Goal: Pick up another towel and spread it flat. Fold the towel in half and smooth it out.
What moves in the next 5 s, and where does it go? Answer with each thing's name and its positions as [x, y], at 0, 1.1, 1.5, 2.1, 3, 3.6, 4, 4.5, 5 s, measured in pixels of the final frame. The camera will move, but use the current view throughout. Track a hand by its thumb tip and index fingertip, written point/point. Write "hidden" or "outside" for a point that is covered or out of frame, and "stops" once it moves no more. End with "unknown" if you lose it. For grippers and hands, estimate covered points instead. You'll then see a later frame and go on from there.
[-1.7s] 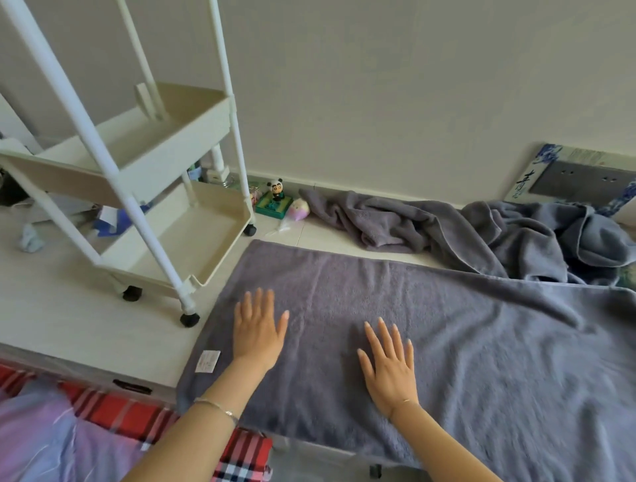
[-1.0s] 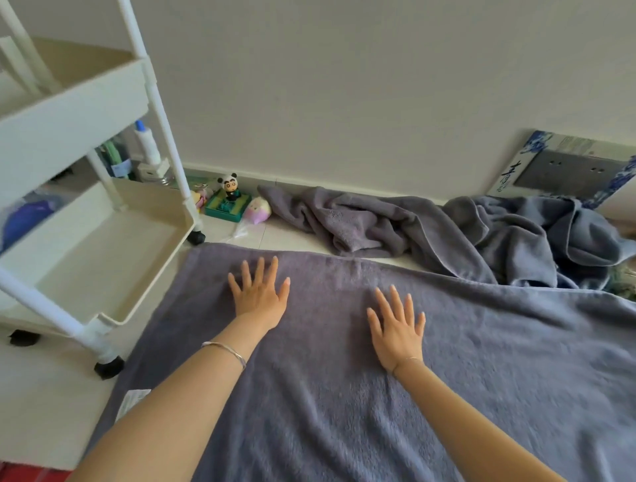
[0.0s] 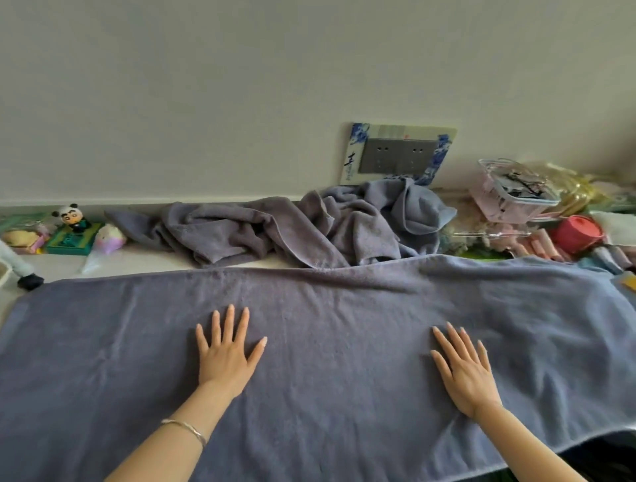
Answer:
gray-purple towel: [333, 363] [359, 351] [370, 371] [281, 375] [341, 364] [348, 364] [363, 349] [306, 364] [290, 370]
left hand: [264, 335]/[245, 309] [519, 366]/[491, 341] [461, 319]/[437, 301] [368, 362]/[345, 337] [409, 334]/[389, 314] [395, 281]/[393, 288] [326, 223]/[324, 238] [209, 342]/[211, 348] [235, 361]/[232, 345]
right hand: [438, 353]/[439, 323] [632, 317]/[630, 313] [560, 271]/[544, 258] [456, 323]/[468, 313] [467, 282]/[465, 266] [429, 278]/[426, 276] [380, 258]/[368, 232] [252, 329]/[255, 305] [233, 386]/[245, 355]

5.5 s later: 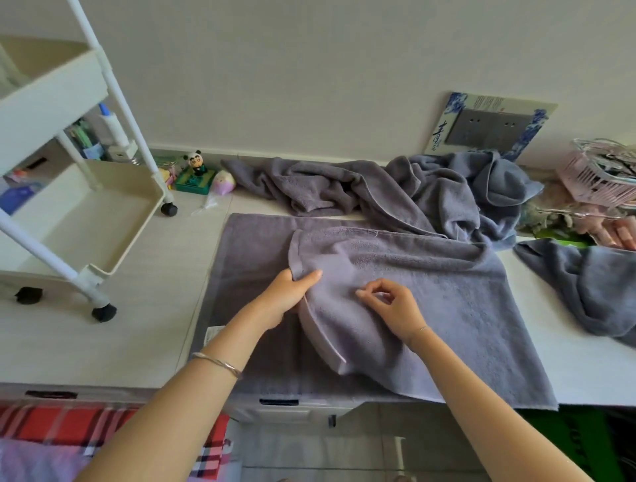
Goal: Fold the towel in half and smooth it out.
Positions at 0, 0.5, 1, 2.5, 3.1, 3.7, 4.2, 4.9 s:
gray-purple towel: [368, 303] [370, 313] [365, 309] [336, 277] [293, 289] [290, 289] [316, 298] [316, 298]
left hand: [323, 269]/[321, 274] [294, 333]/[294, 340] [287, 324]/[288, 334] [288, 275]/[292, 256] [204, 304]/[206, 305] [213, 324]/[194, 320] [253, 315]/[249, 297] [370, 340]/[364, 329]
right hand: [357, 293]/[362, 296] [332, 287]/[335, 269] [304, 239]/[325, 222] [297, 151]/[302, 156] [250, 199]/[252, 199] [253, 220]/[251, 213] [293, 307]/[294, 284] [458, 339]/[478, 339]

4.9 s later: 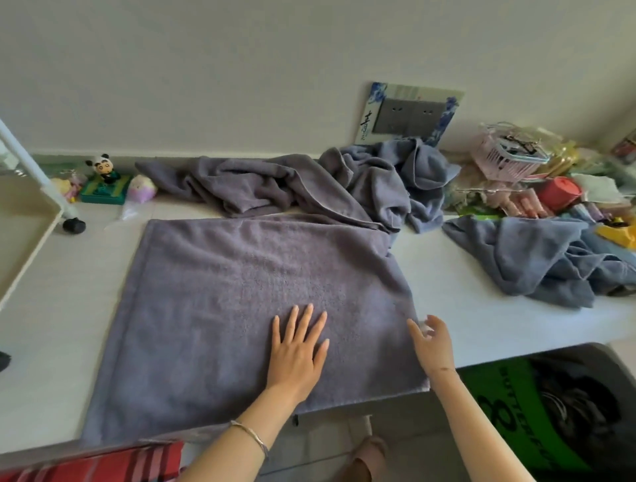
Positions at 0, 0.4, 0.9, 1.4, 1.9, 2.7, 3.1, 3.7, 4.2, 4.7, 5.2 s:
gray-purple towel: [263, 313] [276, 314] [275, 312] [277, 311] [268, 317] [268, 317] [268, 317] [279, 295] [272, 304] stops
left hand: [324, 336]/[318, 325] [325, 335]/[321, 320] [326, 336]/[321, 318] [328, 337]/[322, 319] [327, 338]/[321, 316] [313, 339]/[301, 319] [360, 249]/[352, 230] [358, 250]/[345, 244] [361, 252]/[345, 235] [360, 243]/[345, 235] [339, 206]/[323, 225]
right hand: [406, 321]/[424, 317] [412, 319]/[412, 328] [405, 319]/[396, 319] [419, 325]/[407, 324] [417, 309]/[423, 306] [400, 344]/[405, 314] [397, 236]/[383, 240] [381, 212]/[383, 241] [370, 221]/[366, 234] [367, 227]/[379, 234] [375, 222]/[388, 226]

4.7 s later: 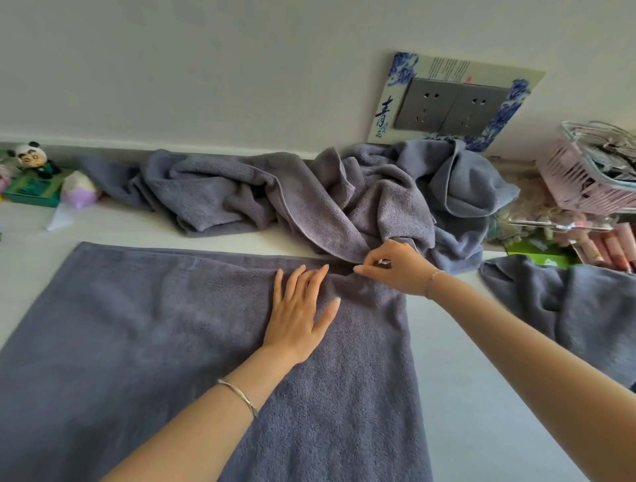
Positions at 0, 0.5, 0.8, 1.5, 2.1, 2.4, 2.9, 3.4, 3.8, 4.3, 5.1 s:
gray-purple towel: [219, 358] [223, 354] [225, 350] [222, 349] [222, 349] [224, 358] [188, 346] [194, 346] [209, 351] [194, 378] [181, 401]
left hand: [336, 294]/[323, 270] [316, 232]/[291, 258] [292, 246]/[269, 255] [287, 291]/[285, 257] [287, 427]/[286, 373] [251, 463]/[251, 379] [18, 379]/[91, 376] [89, 405]/[94, 383] [134, 403]/[138, 386] [209, 337]/[245, 323] [143, 395]/[133, 388]
right hand: [353, 266]/[369, 278] [368, 257]/[386, 263] [372, 252]/[383, 262] [373, 280]/[380, 257] [405, 419]/[420, 401] [381, 439]/[383, 410] [105, 395]/[130, 353] [247, 335]/[264, 331] [247, 399]/[256, 382] [289, 402]/[286, 372] [354, 388]/[363, 385]

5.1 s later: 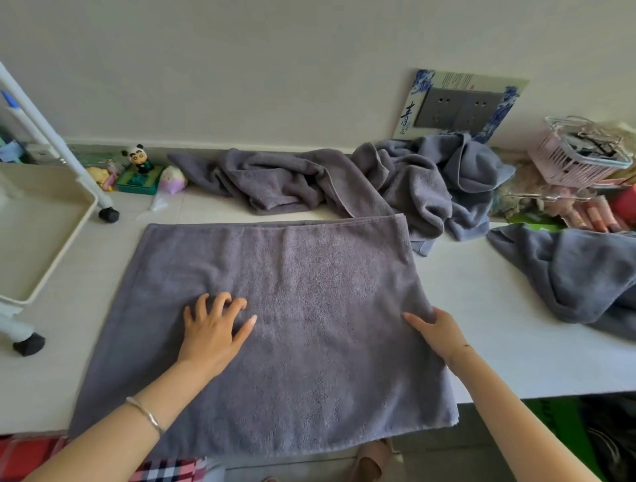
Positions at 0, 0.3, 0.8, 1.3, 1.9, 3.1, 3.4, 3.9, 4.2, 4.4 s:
gray-purple towel: [273, 328] [263, 330] [266, 314] [267, 306] [263, 311] [263, 311] [265, 311] [221, 295] [208, 305] [205, 304]
left hand: [255, 315]/[238, 319] [270, 262]/[257, 261] [270, 231]/[266, 225] [270, 214]/[264, 216] [287, 247]/[284, 232] [335, 368]/[332, 334] [314, 343]/[316, 321] [72, 294]/[138, 289] [102, 332]/[109, 330] [106, 335]/[114, 329]
right hand: [403, 312]/[408, 314] [386, 273]/[392, 258] [331, 234]/[331, 224] [331, 215]/[336, 217] [297, 249]/[296, 232] [407, 328]/[425, 309] [399, 318]/[398, 312] [125, 280]/[130, 269] [241, 285]/[271, 268] [244, 289]/[261, 284]

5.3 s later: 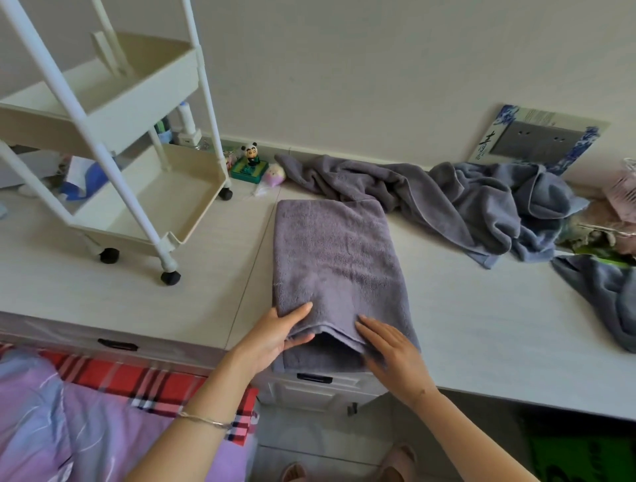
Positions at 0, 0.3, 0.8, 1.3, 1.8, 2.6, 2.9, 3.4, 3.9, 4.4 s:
gray-purple towel: [338, 278] [340, 285] [339, 289] [358, 297] [360, 300] [360, 290] [360, 290] [360, 290] [358, 292] [370, 314]
left hand: [311, 308]/[314, 307] [303, 342]/[299, 345] [299, 320]/[279, 313] [304, 300]/[293, 298] [320, 260]/[298, 252] [359, 246]/[347, 228] [367, 311]/[365, 281] [357, 387]/[357, 332] [342, 369]/[359, 331] [366, 309]/[346, 316]
right hand: [364, 346]/[358, 324] [397, 368]/[386, 347] [399, 325]/[407, 311] [414, 319]/[425, 322] [415, 244]/[422, 245] [385, 232]/[388, 218] [386, 305]/[384, 284] [382, 370]/[385, 331] [394, 399]/[385, 342] [440, 334]/[442, 333]

